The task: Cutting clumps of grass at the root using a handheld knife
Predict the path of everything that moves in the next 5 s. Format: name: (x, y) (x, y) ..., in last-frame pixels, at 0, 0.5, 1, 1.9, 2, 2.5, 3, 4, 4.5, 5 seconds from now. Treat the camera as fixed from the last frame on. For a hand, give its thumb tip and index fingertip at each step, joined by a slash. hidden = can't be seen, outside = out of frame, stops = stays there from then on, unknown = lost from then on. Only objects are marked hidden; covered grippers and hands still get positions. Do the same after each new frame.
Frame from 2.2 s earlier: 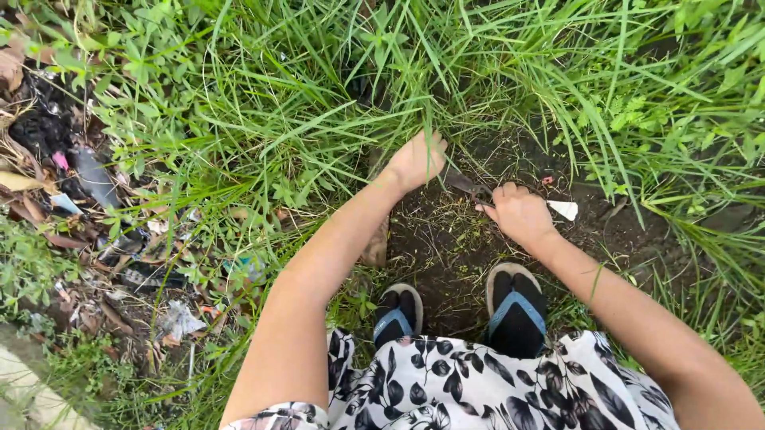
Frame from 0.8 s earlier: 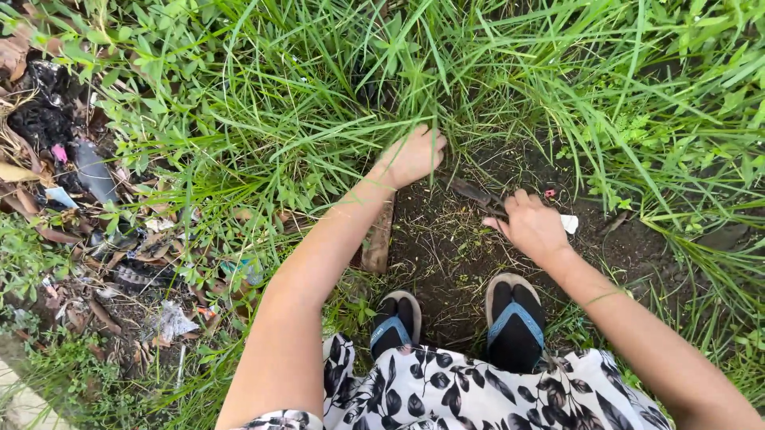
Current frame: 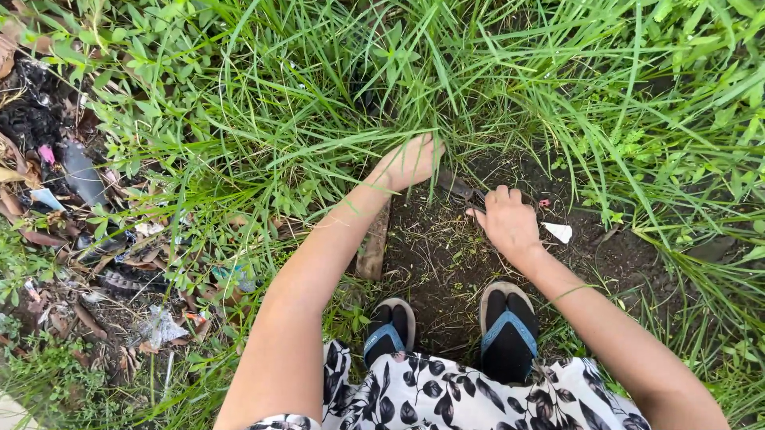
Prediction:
dark metal scissors: (470, 195) (479, 201) (474, 189) (501, 222) (503, 221) (483, 199) (496, 216) (490, 192) (496, 193) (473, 175)
thick bunch of long grass: (418, 119) (417, 117) (419, 112) (421, 131) (424, 135) (424, 125) (424, 127) (423, 111) (421, 101) (414, 100)
left hand: (424, 160)/(434, 155) (426, 152)/(429, 151) (423, 153)/(432, 148) (417, 179)/(432, 173) (422, 180)/(436, 179) (436, 168)/(445, 163) (432, 174)/(438, 169) (443, 152)/(444, 141) (437, 140)/(438, 138) (428, 143)/(433, 140)
right hand: (472, 212)/(495, 203) (476, 215)/(499, 210) (470, 204)/(499, 189) (500, 246)/(532, 238) (502, 245)/(534, 238) (479, 217)/(508, 209) (494, 237)/(521, 229) (486, 206)/(511, 206) (489, 217)/(524, 206) (474, 196)/(501, 188)

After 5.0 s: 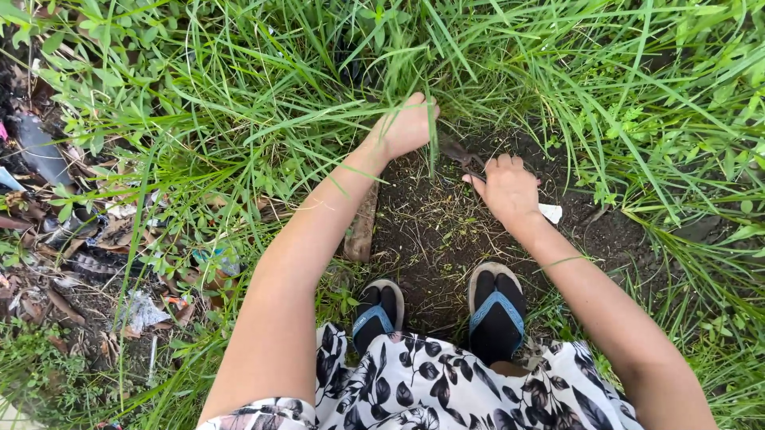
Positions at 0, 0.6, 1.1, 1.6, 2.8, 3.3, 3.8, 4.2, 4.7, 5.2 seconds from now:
dark metal scissors: (466, 160) (471, 165) (476, 165) (479, 159) (478, 140) (456, 144) (455, 144) (461, 145) (444, 136) (449, 137)
thick bunch of long grass: (406, 81) (410, 81) (409, 69) (405, 69) (398, 57) (392, 62) (391, 58) (388, 57) stops
left hand: (421, 127)/(426, 124) (425, 123)/(426, 118) (420, 75)/(419, 78) (399, 109)/(426, 107) (417, 94)/(415, 94) (408, 104)/(400, 100) (412, 94)/(404, 94) (410, 86)/(402, 96) (405, 94)/(399, 101) (405, 90)/(396, 99)
right hand: (467, 181)/(495, 173) (471, 182)/(500, 178) (474, 182)/(500, 180) (471, 179)/(511, 173) (471, 158)/(505, 153) (448, 168)/(488, 146) (453, 159)/(483, 151) (453, 173)/(496, 156) (441, 153)/(477, 141) (449, 150)/(482, 146)

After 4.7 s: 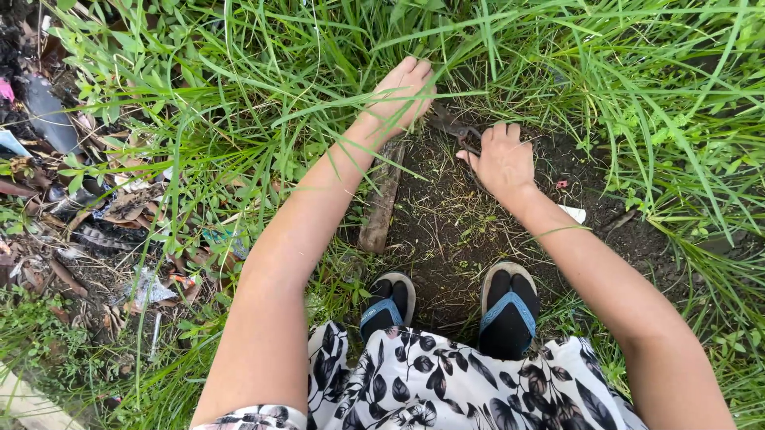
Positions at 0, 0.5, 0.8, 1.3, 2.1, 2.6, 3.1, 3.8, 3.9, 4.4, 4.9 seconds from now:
dark metal scissors: (461, 134) (466, 135) (461, 134) (465, 136) (578, 245) outside outside (572, 222) (551, 202) (461, 137) (454, 138)
thick bunch of long grass: (406, 54) (404, 51) (406, 50) (405, 52) (382, 79) (515, 199) outside hidden hidden hidden hidden
left hand: (425, 88)/(418, 95) (424, 84)/(415, 92) (421, 79)/(413, 93) (423, 80)/(416, 92) (391, 92)/(399, 79) (531, 256)/(541, 257) outside (411, 135)/(427, 112) (408, 124)/(419, 104) (392, 119)/(392, 121) (388, 119)/(390, 119)
right hand: (457, 152)/(495, 141) (465, 149)/(499, 146) (452, 156)/(495, 141) (461, 151)/(495, 149) (571, 252)/(592, 286) outside/(752, 411) outside (563, 239)/(592, 248) (532, 217)/(560, 212) (463, 171)/(489, 140) (464, 155)/(478, 142)

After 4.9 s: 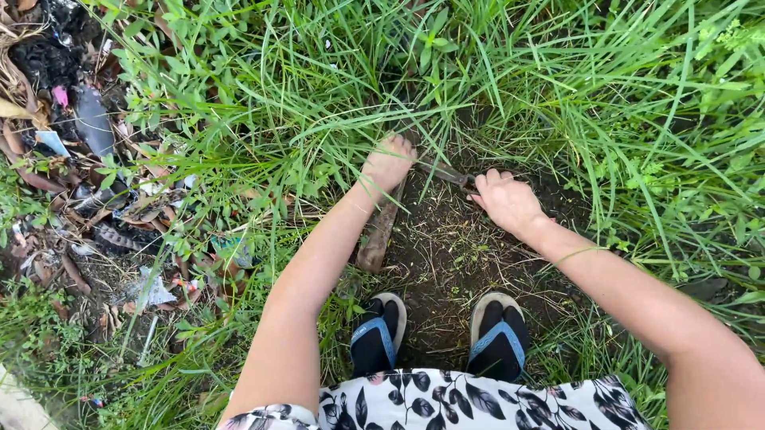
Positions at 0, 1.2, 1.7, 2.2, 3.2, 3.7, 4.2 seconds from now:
dark metal scissors: (464, 182) (509, 194) (501, 192) (505, 191) (499, 180) (516, 210) (501, 190)
small tuft of grass: (390, 135) (469, 146) (455, 140) (460, 141) (459, 137) (457, 141) (454, 145)
left hand: (402, 158)/(403, 158) (474, 163)/(478, 159) (471, 153)/(475, 154) (471, 152)/(476, 153) (473, 150)/(478, 148) (466, 148)/(473, 147) (461, 150)/(466, 150)
right hand: (473, 199)/(487, 187) (504, 221)/(530, 209) (498, 212)/(519, 202) (507, 210)/(523, 204) (499, 198)/(513, 190) (508, 232)/(538, 225) (492, 204)/(524, 198)

